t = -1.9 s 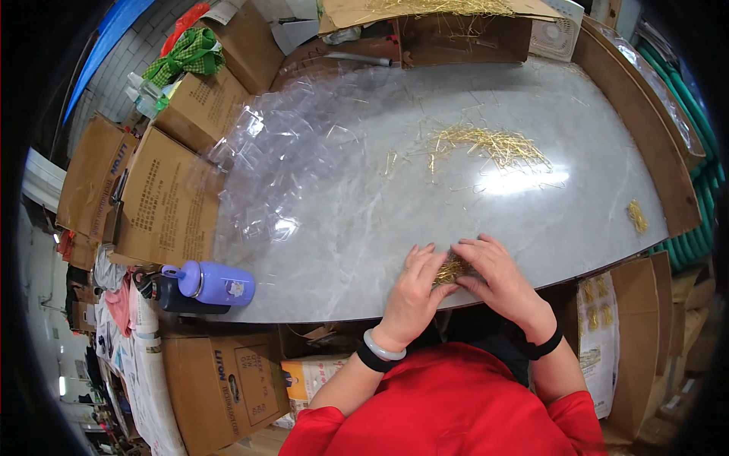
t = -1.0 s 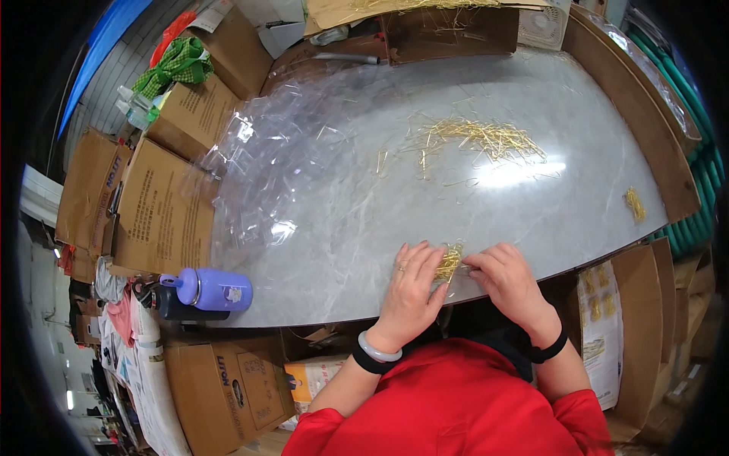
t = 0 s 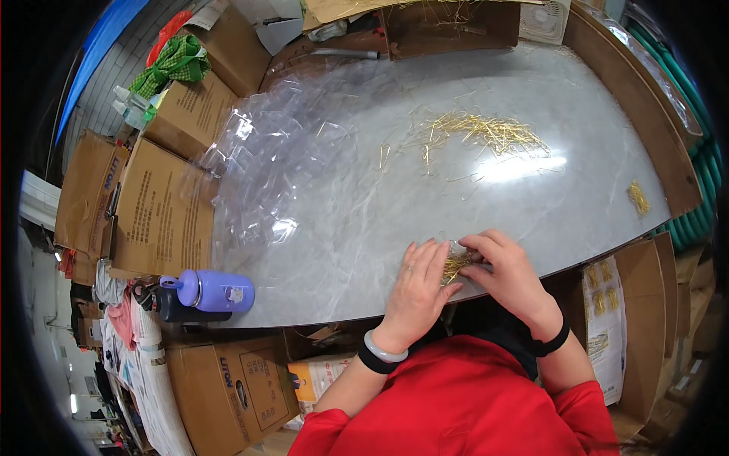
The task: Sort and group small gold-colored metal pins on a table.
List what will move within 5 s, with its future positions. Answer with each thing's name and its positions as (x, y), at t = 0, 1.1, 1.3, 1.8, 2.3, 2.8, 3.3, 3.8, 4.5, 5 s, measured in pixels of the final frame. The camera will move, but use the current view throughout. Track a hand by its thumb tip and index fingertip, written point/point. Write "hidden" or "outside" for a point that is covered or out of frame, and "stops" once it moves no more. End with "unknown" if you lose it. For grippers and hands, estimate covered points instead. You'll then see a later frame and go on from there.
small bunch of gold pins: (457, 264) (429, 268) (433, 262) (445, 264) (439, 258) (437, 256) (439, 255) (441, 256) (447, 252) (434, 255)
small clear plastic box: hidden hidden hidden hidden hidden hidden hidden (373, 284) (418, 257) (411, 341)
heap of clear plastic boxes: (273, 154) (273, 154) (273, 154) (273, 154) (278, 138) (285, 162) (307, 166) stops
left hand: (455, 284)/(446, 242) (412, 282)/(411, 271) (420, 276)/(419, 259) (438, 278)/(435, 242) (275, 133)/(223, 115) (337, 193)/(306, 140) (340, 208)/(313, 151) (387, 293)/(341, 261) (409, 253)/(419, 256) (394, 336)/(403, 328)
right hand: (469, 275)/(462, 245) (451, 281)/(436, 257) (458, 276)/(441, 254) (462, 264)/(445, 247) (461, 259)/(447, 244) (459, 259)/(446, 243) (461, 259)/(447, 243) (461, 265)/(449, 240) (464, 264)/(449, 239) (448, 265)/(441, 246)

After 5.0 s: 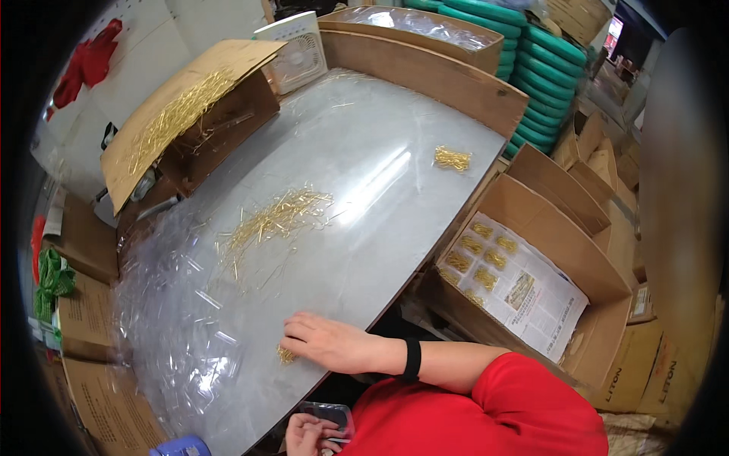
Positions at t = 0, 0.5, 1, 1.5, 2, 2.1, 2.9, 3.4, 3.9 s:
small bunch of gold pins: (287, 352) (294, 349) (315, 382) (310, 366) (307, 350) (314, 347) stops
small clear plastic box: (327, 421) (336, 391) (334, 394) (314, 376) (308, 357) (315, 352) stops
left hand: (310, 425)/(317, 413) (327, 403)/(317, 383) (338, 404)/(325, 379) (323, 382)/(295, 353) (320, 361)/(281, 340) (322, 363)/(286, 343) (334, 363)/(291, 348) stops
right hand: (304, 353)/(288, 342) (310, 346)/(291, 338) (335, 373)/(311, 371) (330, 367)/(303, 362) (321, 355)/(282, 328) (330, 348)/(296, 312) (339, 345)/(325, 338) (333, 340)/(314, 332) (320, 330)/(316, 324)

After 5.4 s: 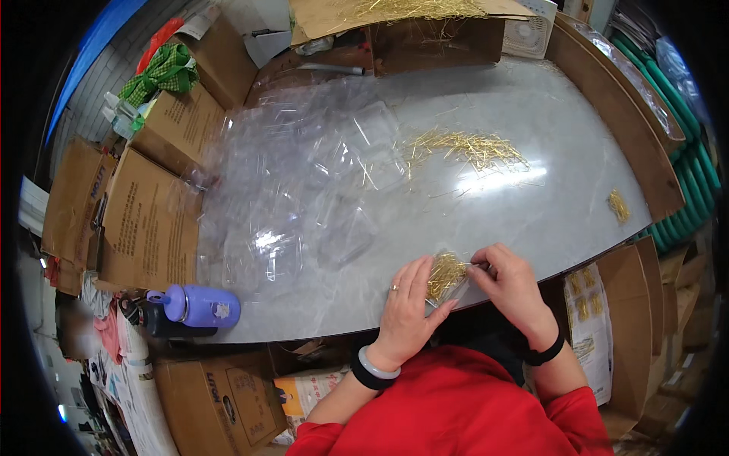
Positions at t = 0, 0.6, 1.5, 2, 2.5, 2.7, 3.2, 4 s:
small bunch of gold pins: (445, 276) (442, 276) (437, 284) (427, 292) (420, 301) (426, 288) (445, 287) (405, 286)
small clear plastic box: (445, 279) (443, 277) (438, 286) (427, 296) (420, 304) (427, 289) (446, 288) (407, 286)
loose pile of gold pins: (467, 148) (467, 148) (467, 148) (467, 148) (467, 148) (467, 148) (467, 148) (451, 175)
left hand: (453, 302)/(427, 258) (448, 302)/(437, 255) (445, 300)/(445, 269) (443, 300)/(433, 263) (421, 311)/(401, 246) (404, 293)/(387, 245) (449, 300)/(439, 262) (417, 303)/(405, 263)
right hand: (474, 269)/(477, 263) (470, 264)/(470, 257) (470, 270)/(470, 258) (453, 287)/(449, 260) (447, 305)/(439, 266) (448, 299)/(445, 259) (504, 205)/(497, 182) (479, 264)/(473, 224)

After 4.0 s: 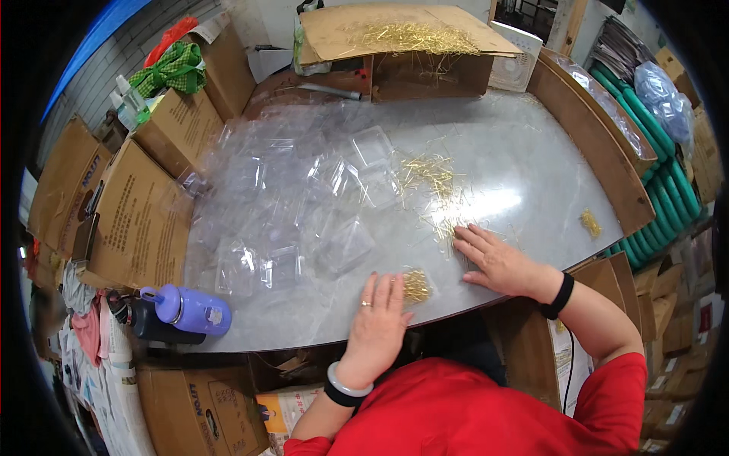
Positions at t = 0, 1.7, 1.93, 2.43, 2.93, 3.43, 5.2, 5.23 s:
small bunch of gold pins: (413, 285) (353, 260) stops
small clear plastic box: (415, 285) (353, 260) stops
loose pile of gold pins: (440, 196) (445, 221) (446, 218) (439, 218) (438, 218) (442, 210) (436, 198) (436, 198)
left hand: (407, 315)/(397, 276) (432, 309)/(433, 292) (432, 310)/(432, 295) (431, 309)/(424, 286) (422, 303)/(415, 270) (434, 314)/(430, 285) (431, 308)/(423, 278) (432, 309)/(423, 278)
right hand: (464, 278)/(458, 242) (461, 278)/(450, 254) (457, 291)/(452, 266) (457, 297)/(448, 278) (455, 291)/(449, 280) (467, 277)/(456, 257) (472, 287)/(467, 274) (475, 284)/(470, 272)

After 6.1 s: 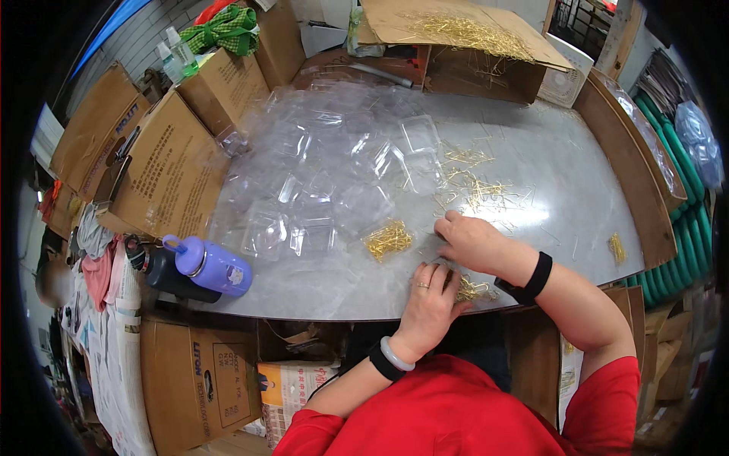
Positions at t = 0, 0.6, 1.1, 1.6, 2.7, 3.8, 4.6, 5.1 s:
small bunch of gold pins: (470, 290) (470, 290) (474, 285) (466, 286) (468, 288) (449, 282) (454, 286) (477, 283)
left hand: (465, 303)/(459, 272) (467, 306)/(452, 257) (465, 305)/(462, 261) (462, 305)/(461, 264) (457, 302)/(463, 264) (438, 295)/(438, 253) (446, 298)/(446, 266) (469, 301)/(473, 265)
right hand: (446, 247)/(447, 237) (484, 305)/(472, 274) (495, 305)/(500, 285) (491, 301)/(490, 289) (475, 297)/(483, 269) (460, 298)/(458, 274) (460, 304)/(460, 276) (497, 294)/(500, 278)

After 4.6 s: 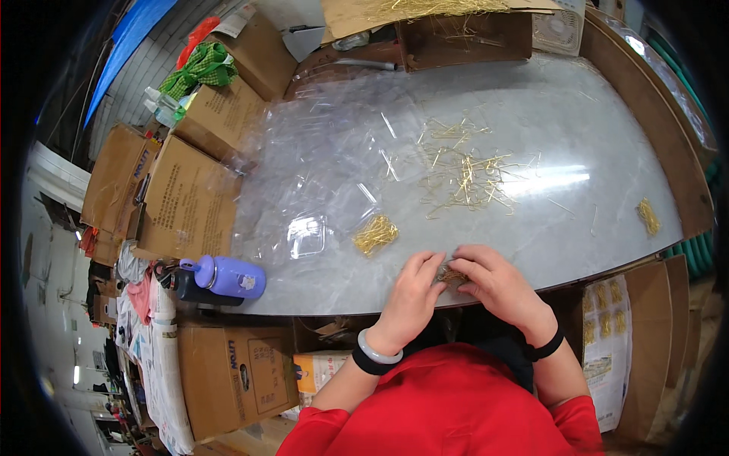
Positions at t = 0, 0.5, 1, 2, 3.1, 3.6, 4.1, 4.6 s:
small bunch of gold pins: (451, 275) (478, 271) (475, 265) (457, 277) (451, 277) (463, 271) (484, 272) (477, 272)
left hand: (445, 288)/(441, 254) (472, 289)/(472, 251) (466, 285)/(463, 244) (456, 293)/(446, 237) (448, 289)/(443, 263) (445, 287)/(436, 249) (474, 295)/(472, 249) (463, 291)/(466, 251)
right hand: (460, 294)/(455, 264) (503, 281)/(503, 263) (497, 276)/(492, 236) (469, 292)/(462, 256) (466, 291)/(456, 264) (478, 293)/(474, 247) (506, 291)/(506, 250) (497, 283)/(490, 242)

